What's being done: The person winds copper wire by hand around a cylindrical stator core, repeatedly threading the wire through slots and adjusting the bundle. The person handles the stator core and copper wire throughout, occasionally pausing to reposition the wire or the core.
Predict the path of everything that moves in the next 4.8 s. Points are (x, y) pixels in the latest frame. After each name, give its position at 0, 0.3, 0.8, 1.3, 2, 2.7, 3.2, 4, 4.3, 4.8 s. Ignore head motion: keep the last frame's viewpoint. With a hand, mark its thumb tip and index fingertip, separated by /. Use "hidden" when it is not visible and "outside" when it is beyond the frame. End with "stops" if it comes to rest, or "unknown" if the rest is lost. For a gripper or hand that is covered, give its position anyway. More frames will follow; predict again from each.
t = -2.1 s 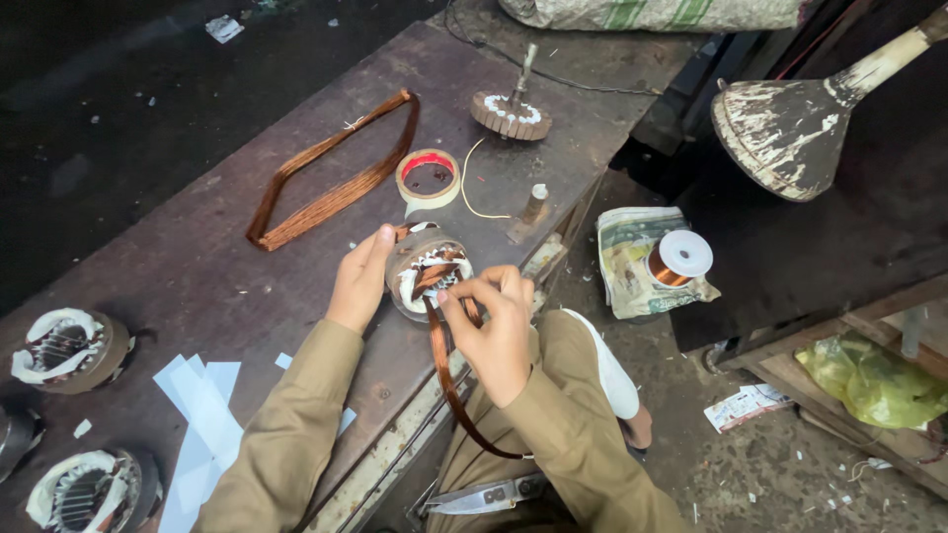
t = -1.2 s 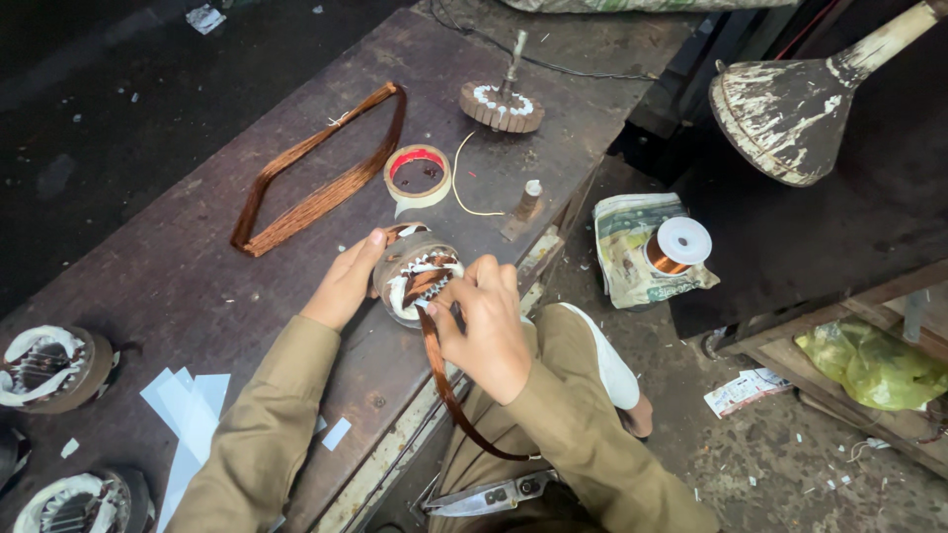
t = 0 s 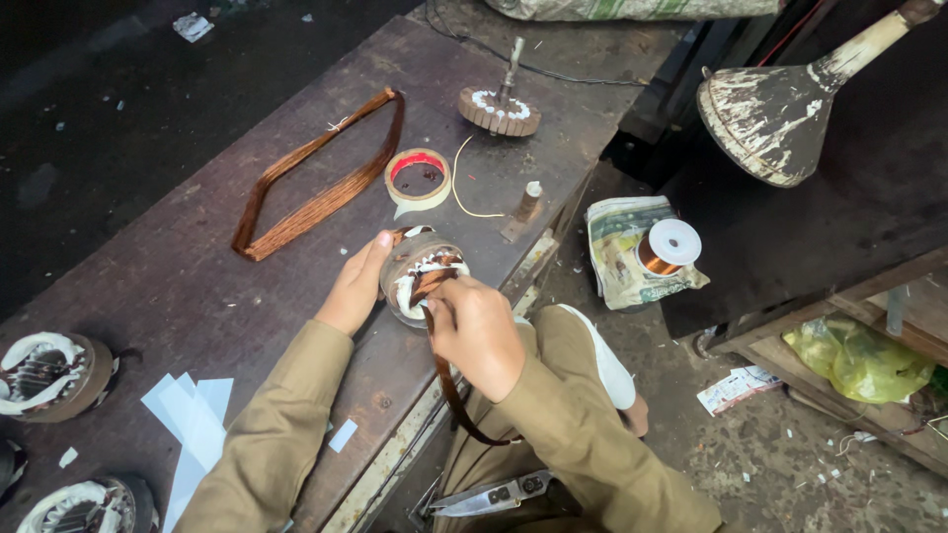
stator core with white insulation and copper windings: (424, 278) (423, 276) (424, 274) (425, 274) (425, 276) (432, 271) (431, 270) (437, 262) stops
copper wire coil bundle: (449, 388) (447, 381) (452, 380) (450, 381) (457, 370) (476, 300) (538, 311) (480, 282) (555, 307) (552, 311)
right hand: (434, 301)/(437, 303) (432, 299)/(434, 297) (432, 302)/(432, 304) (428, 297)/(437, 301) (437, 296)/(437, 294) (453, 283)/(455, 280) (452, 280)/(456, 268) (457, 269)/(455, 263) (465, 269)/(459, 257) (466, 268)/(465, 260)

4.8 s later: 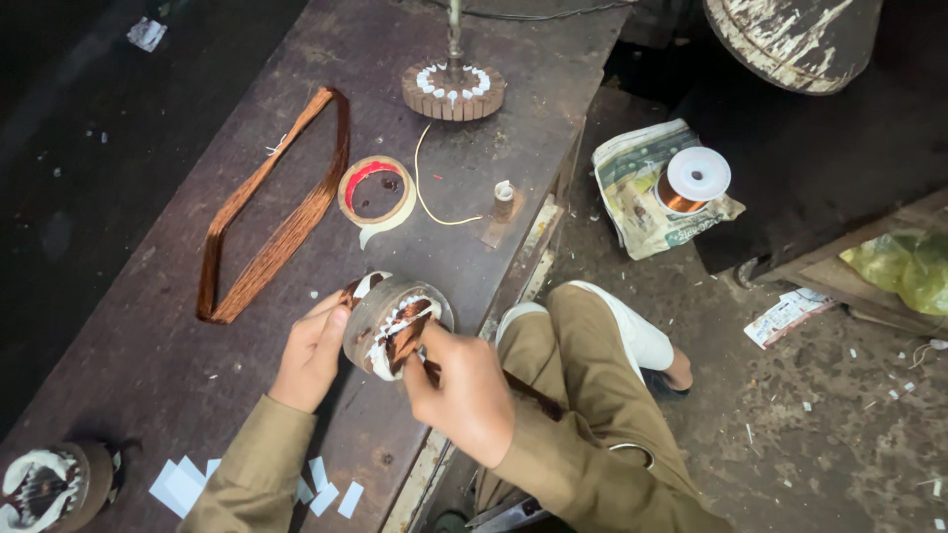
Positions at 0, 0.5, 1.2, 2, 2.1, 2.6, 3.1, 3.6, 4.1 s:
stator core with white insulation and copper windings: (397, 326) (399, 328) (396, 334) (377, 366) (376, 367) (352, 403) (358, 399) (375, 371) (387, 346)
copper wire coil bundle: (527, 391) (524, 363) (539, 427) (520, 501) (516, 494) (355, 450) (387, 461) (396, 425) (433, 446)
left hand: (343, 311)/(368, 310) (345, 314)/(356, 318) (336, 322)/(354, 332) (319, 343)/(358, 311) (316, 347)/(358, 317) (302, 375)/(331, 354) (303, 378)/(328, 354) (324, 343)/(345, 339) (337, 325)/(356, 323)
right hand: (411, 357)/(410, 346) (416, 366)/(419, 360) (429, 397)/(415, 375) (391, 474)/(371, 445) (383, 486)/(364, 453) (345, 482)/(341, 466) (359, 496)/(342, 478) (401, 448)/(389, 412) (446, 391)/(445, 376)

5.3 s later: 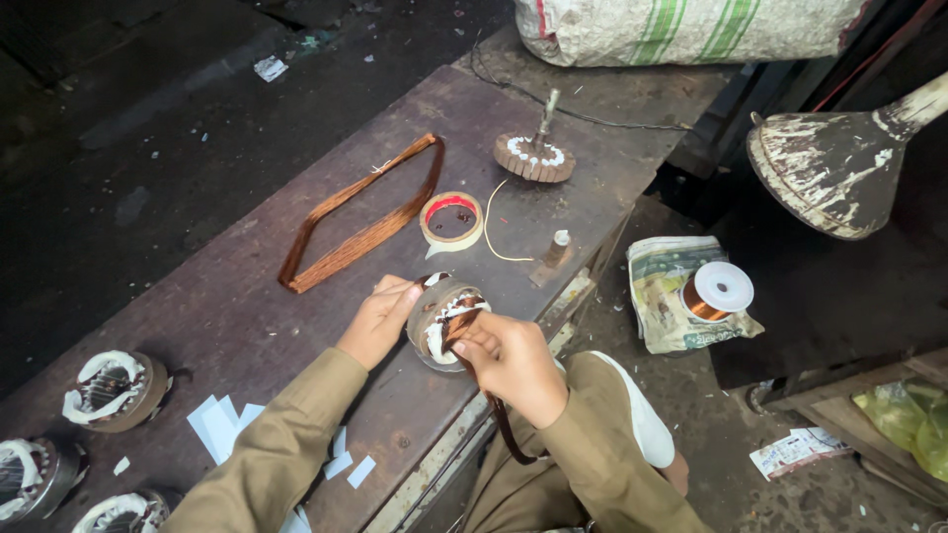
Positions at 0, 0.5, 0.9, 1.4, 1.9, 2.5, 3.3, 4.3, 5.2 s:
copper wire coil bundle: (499, 415) (500, 410) (497, 402) (508, 407) (500, 404) (493, 400) (493, 423) (464, 423) (495, 444)
right hand: (458, 345)/(464, 343) (465, 342)/(475, 347) (464, 340)/(473, 348) (465, 338)/(466, 337) (463, 337)/(466, 340) (463, 336)/(463, 339) (454, 346)/(451, 340) (446, 362)/(447, 364) (456, 361)/(460, 368)

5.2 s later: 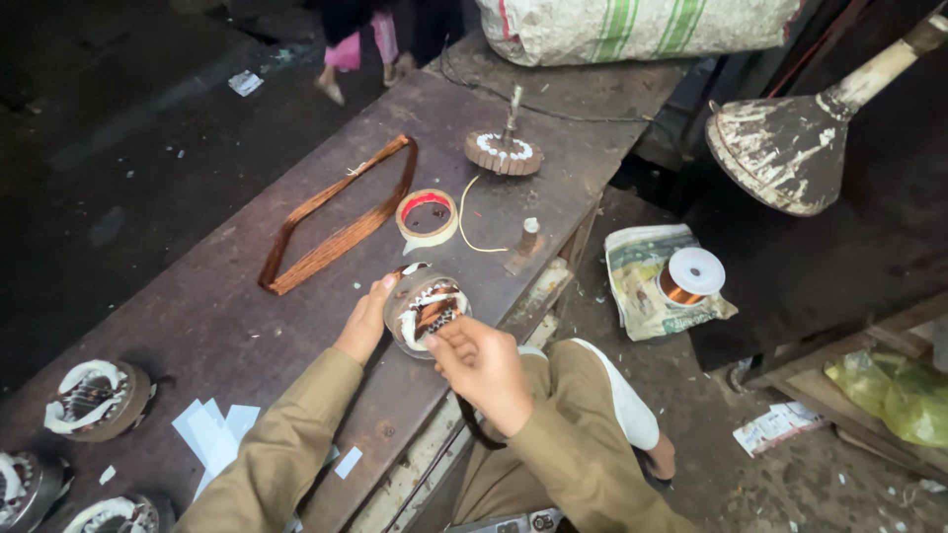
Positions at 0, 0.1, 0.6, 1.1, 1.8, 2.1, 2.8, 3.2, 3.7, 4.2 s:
copper wire coil bundle: (470, 415) (445, 339) (511, 348) (512, 328) (514, 316) (518, 303) (502, 342) (478, 365) (474, 356) (469, 329)
left hand: (390, 273)/(411, 278) (389, 272)/(411, 275) (388, 275)/(415, 281) (388, 277)/(409, 282) (397, 265)/(417, 273) (393, 266)/(414, 275) (362, 260)/(400, 278) (348, 283)/(391, 290) (384, 284)/(394, 276) (407, 283)/(401, 278)
right hand: (429, 339)/(434, 346) (430, 337)/(436, 345) (442, 321)/(451, 327) (451, 315)/(454, 311) (455, 312)/(460, 306) (459, 299)/(465, 296) (424, 334)/(429, 333) (412, 360)/(417, 356) (422, 348)/(426, 342) (426, 334)/(429, 329)

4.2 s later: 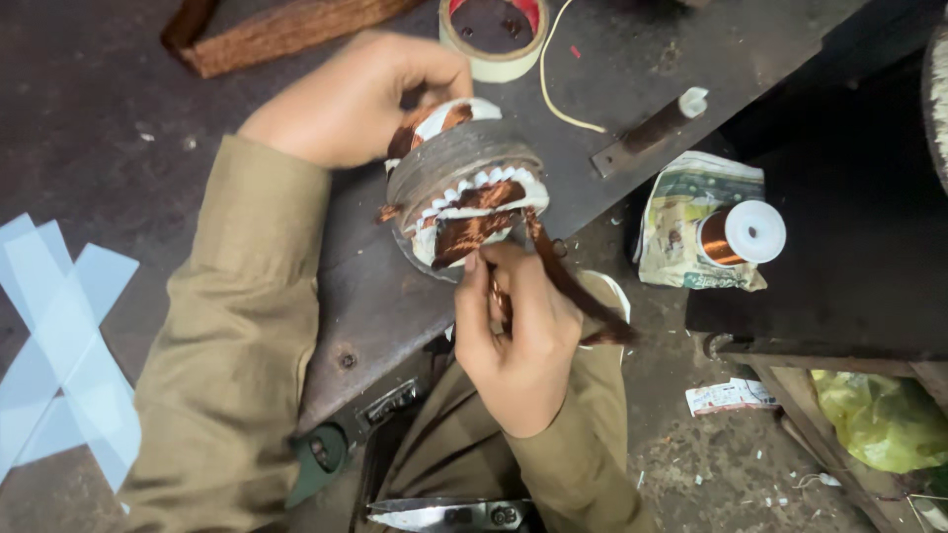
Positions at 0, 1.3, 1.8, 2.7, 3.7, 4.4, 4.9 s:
stator core with white insulation and copper windings: (465, 188) (462, 189) (443, 178) (459, 191) (472, 245) (572, 370) (494, 238)
copper wire coil bundle: (569, 284) (590, 282) (619, 292) (582, 333) (606, 513) (605, 449) outside
left hand: (452, 136)/(441, 122) (435, 168)/(470, 149) (412, 159)/(443, 146) (426, 134)/(480, 110) (420, 182)/(459, 136) (557, 250)/(562, 227) (482, 173)/(497, 165)
right hand: (475, 262)/(484, 256) (508, 300)/(498, 251) (519, 310)/(510, 254) (603, 450)/(618, 428) outside outside outside

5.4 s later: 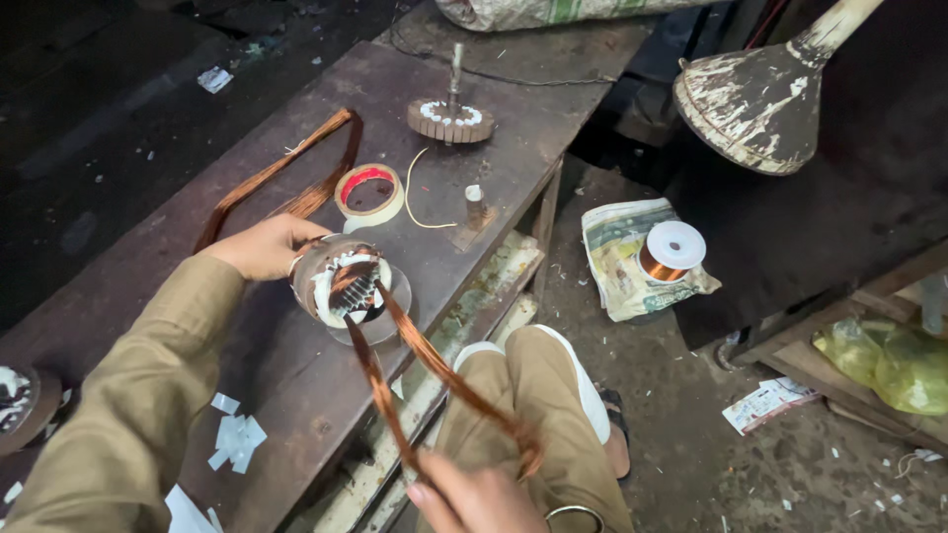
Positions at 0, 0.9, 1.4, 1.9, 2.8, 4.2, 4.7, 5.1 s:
stator core with white insulation and copper windings: (344, 280) (347, 299) (350, 303) (349, 300) (353, 294) (348, 297) (339, 303) (338, 304)
copper wire coil bundle: (422, 381) (446, 403) (458, 398) (441, 381) (452, 354) (454, 397) hidden hidden
left hand: (345, 273)/(365, 253) (328, 287)/(333, 276) (326, 285)/(328, 267) (345, 279)/(350, 261) (350, 273)/(355, 254) (353, 287)/(374, 270) (337, 296)/(355, 288) (333, 290)/(353, 277)
right hand: (424, 499)/(424, 468) outside/(468, 519) (500, 532)/(500, 515) (344, 398)/(353, 347) (374, 362)/(366, 349) (475, 509)/(483, 497) unknown

